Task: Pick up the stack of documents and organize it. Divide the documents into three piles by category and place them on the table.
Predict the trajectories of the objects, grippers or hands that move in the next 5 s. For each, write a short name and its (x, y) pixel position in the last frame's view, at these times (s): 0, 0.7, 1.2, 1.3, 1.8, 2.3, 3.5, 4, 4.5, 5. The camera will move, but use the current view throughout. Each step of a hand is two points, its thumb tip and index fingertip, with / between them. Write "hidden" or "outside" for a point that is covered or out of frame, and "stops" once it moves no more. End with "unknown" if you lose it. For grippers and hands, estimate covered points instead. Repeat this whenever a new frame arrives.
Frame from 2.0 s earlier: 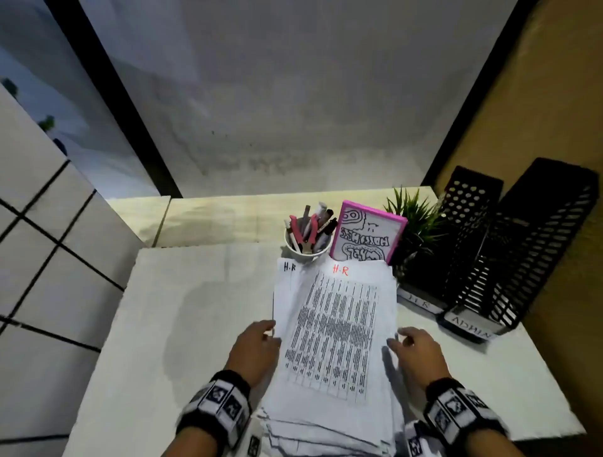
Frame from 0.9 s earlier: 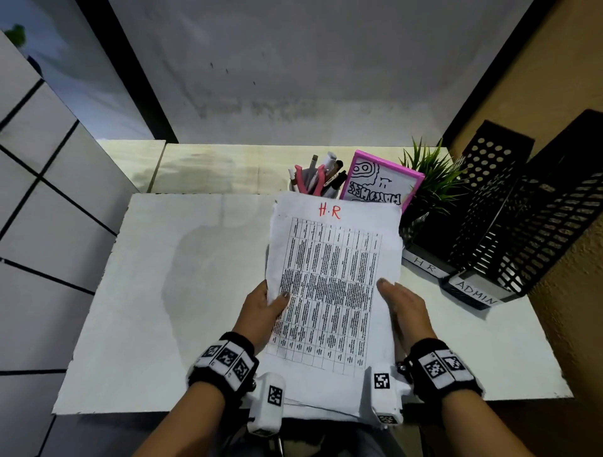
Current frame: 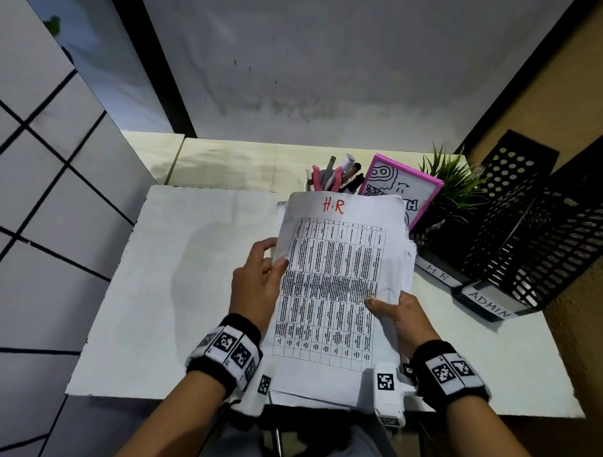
stack of printed documents: (334, 297) (340, 298) (336, 294) (338, 294) (334, 292) (328, 277) (347, 276) (340, 276) (334, 263) (327, 274)
sheets with red H.R heading: (332, 290) (340, 308) (331, 285) (335, 288) (333, 292) (342, 303) (179, 269) (149, 275) (134, 275) (134, 275)
sheet with red ADMIN heading: hidden hidden hidden hidden (330, 198) (330, 194) (336, 267) (331, 269) (326, 258) (319, 266)
left hand: (285, 260)/(282, 244) (296, 271)/(288, 269) (282, 261)/(277, 255) (280, 273)/(284, 260) (300, 303)/(296, 277) (275, 265)/(255, 259) (152, 280)/(141, 270) (120, 281)/(101, 256) (280, 259)/(271, 250) (268, 269)/(265, 244)
right hand: (366, 302)/(368, 291) (370, 297)/(361, 287) (361, 294)/(364, 284) (363, 295)/(365, 282) (358, 296)/(358, 284) (375, 293)/(372, 286) (365, 285)/(371, 274) (364, 290)/(361, 273) (360, 286)/(358, 269) (357, 297)/(358, 279)

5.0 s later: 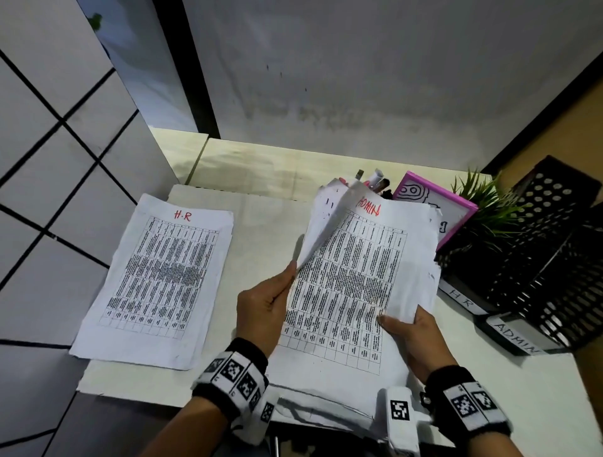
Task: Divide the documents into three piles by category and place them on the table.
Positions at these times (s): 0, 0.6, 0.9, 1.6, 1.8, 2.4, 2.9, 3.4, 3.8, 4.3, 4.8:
stack of printed documents: (351, 294) (355, 301) (356, 305) (423, 308) (408, 315) (402, 312) (396, 313) (383, 310) (373, 309) (365, 315) (364, 312)
sheet with red ADMIN heading: (347, 287) (367, 297) (358, 293) (245, 292) (253, 294) (238, 299) (246, 304) (236, 301) stops
sheets marked IID and HR: hidden (326, 248) (349, 267) (407, 314) (392, 319) (386, 317) (382, 319) (370, 323) (358, 322) (353, 329) (348, 335)
sheet with red ADMIN heading: hidden (374, 202) (399, 207) (468, 220) (447, 221) (439, 219) (432, 219) (407, 212) (386, 204) (388, 208) (374, 209)
left hand: (291, 284)/(291, 258) (328, 293)/(321, 311) (332, 300)/(318, 277) (217, 292)/(203, 277) (226, 290)/(216, 278) (290, 328)/(302, 316) (283, 365)/(296, 298) (294, 267)/(301, 267) (318, 280)/(303, 268) (305, 300)/(317, 271) (328, 302)/(321, 314)
right hand: (379, 320)/(380, 300) (378, 323)/(379, 302) (386, 324)/(381, 298) (440, 331)/(442, 312) (428, 338)/(433, 312) (424, 334)/(431, 310) (419, 338)/(423, 313) (406, 342)/(408, 312) (397, 335)/(397, 306) (392, 333)/(394, 305) (389, 332)/(389, 310)

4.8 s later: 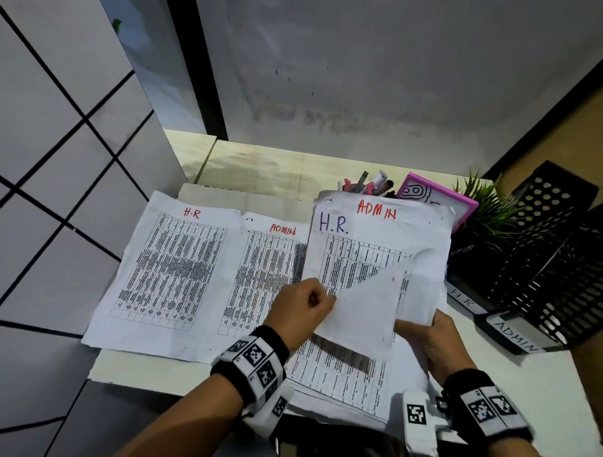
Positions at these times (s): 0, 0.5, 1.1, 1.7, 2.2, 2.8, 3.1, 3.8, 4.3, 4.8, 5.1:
stack of printed documents: (367, 306) (367, 312) (372, 301) (384, 309) (378, 311) (369, 307) (371, 309) (371, 311) (403, 322) (408, 315) (391, 316)
sheets marked IID and HR: (353, 325) (353, 326) (357, 324) (217, 268) (177, 271) (161, 270) stops
sheet with red ADMIN heading: (379, 208) (374, 211) (370, 244) (375, 305) (368, 309) (363, 302) (365, 304) (385, 308) (302, 289) (266, 284) (272, 287)
sheets with red H.R heading: hidden hidden hidden hidden hidden hidden hidden (348, 269) (398, 322) (404, 320) (387, 322)
left hand: (333, 296)/(326, 307) (302, 275)/(301, 266) (308, 326)/(316, 311) (159, 262)/(175, 245) (141, 271)/(137, 267) (299, 275)/(287, 264) (315, 279)/(304, 274) (331, 322)/(339, 318) (248, 272)/(247, 258) (218, 277)/(238, 258) (237, 285)/(249, 275)
right hand: (392, 327)/(392, 305) (384, 325)/(389, 303) (393, 329)/(390, 303) (401, 343)/(403, 315) (400, 342)/(402, 322) (386, 338)/(389, 308) (391, 345)/(389, 309) (383, 342)/(386, 316) (408, 341)/(412, 315) (434, 344)/(432, 316) (414, 337)/(420, 309)

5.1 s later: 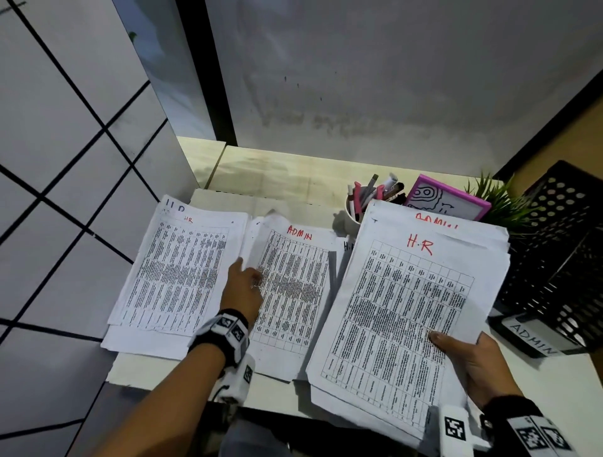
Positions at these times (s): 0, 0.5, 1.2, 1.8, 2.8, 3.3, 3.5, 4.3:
stack of printed documents: (405, 318) (384, 318) (378, 315) (378, 317) (394, 306) (384, 310) (377, 314) (373, 316)
sheet with red ADMIN heading: (285, 290) (257, 287) stops
sheets with red H.R heading: (400, 325) (378, 325) (373, 330) (369, 322) (318, 293) (188, 280) (191, 277) (179, 278)
sheets with red ADMIN heading: hidden hidden hidden hidden (403, 276) (365, 312) (359, 315) (363, 322)
left hand: (250, 288)/(261, 279) (332, 281)/(323, 276) (353, 328)/(351, 315) (305, 282)/(313, 277) (269, 277)/(272, 275) (130, 284)/(147, 262) (142, 285)/(152, 269) (317, 282)/(311, 276)
right hand: (429, 340)/(434, 312) (409, 334)/(408, 306) (399, 332)/(400, 307) (402, 335)/(402, 299) (394, 323)/(398, 299) (409, 330)/(407, 305) (400, 332)/(403, 307) (404, 342)/(397, 309)

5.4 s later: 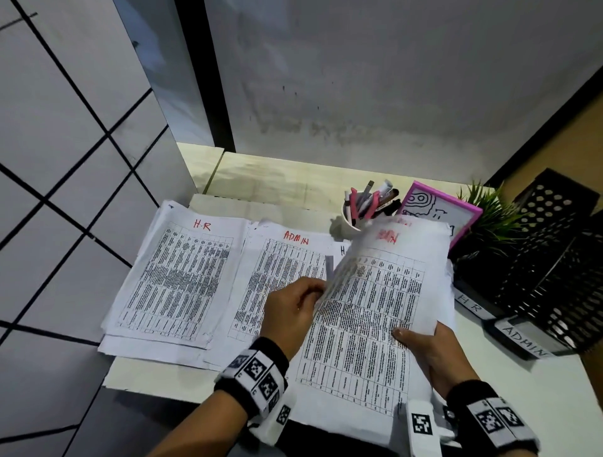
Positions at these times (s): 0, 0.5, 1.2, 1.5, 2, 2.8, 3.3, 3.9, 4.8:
stack of printed documents: (377, 330) (392, 325) (392, 325) (396, 329) (397, 330) (394, 312) (390, 316) stops
sheets with red ADMIN heading: (367, 320) (310, 287) (295, 301) (263, 295) stops
sheets with black H.R heading: hidden (391, 311) (391, 311) (394, 315) (399, 316) (378, 296) (371, 294) (387, 308) (387, 304)
left hand: (317, 294)/(329, 286) (260, 295)/(262, 289) (293, 293)/(295, 277) (345, 311)/(332, 289) (357, 324)/(359, 290) (336, 293)/(332, 284) (327, 281)/(319, 270) (334, 305)/(344, 290) (359, 318)/(346, 282)
right hand: (396, 343)/(395, 308) (409, 333)/(409, 325) (423, 357)/(444, 356) (432, 366)/(447, 365) (431, 368)/(447, 363) (426, 329)/(423, 326) (424, 336)/(419, 321) (418, 338)/(417, 327) (422, 339)/(417, 321)

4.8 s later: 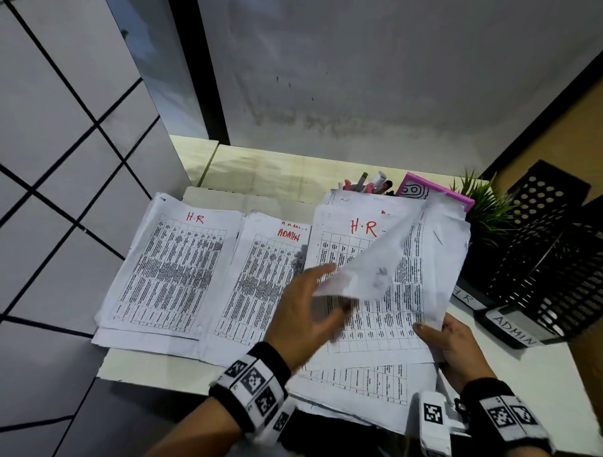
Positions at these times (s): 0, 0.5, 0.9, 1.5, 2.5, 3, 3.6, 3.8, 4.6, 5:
stack of printed documents: (382, 306) (380, 305) (379, 304) (379, 289) (394, 290) (387, 291) (374, 289) (368, 288) (372, 292) (374, 275)
sheets with black H.R heading: (377, 292) (373, 286) (365, 279) (387, 293) (188, 255) (193, 268) (184, 263) stops
left hand: (350, 307)/(337, 271) (319, 273)/(310, 273) (304, 267)/(312, 261) (362, 335)/(327, 277) (127, 268)/(150, 234) (182, 257)/(178, 239) (320, 261)/(312, 246) (313, 262)/(309, 245) (317, 262)/(325, 259) (331, 276)/(328, 297)
right hand: (413, 328)/(409, 311) (414, 336)/(403, 310) (407, 327)/(403, 312) (404, 327)/(401, 313) (421, 312)/(417, 301) (418, 316)/(414, 300) (410, 309)/(403, 295) (401, 306)/(403, 287) (408, 316)/(406, 294) (422, 309)/(415, 301)

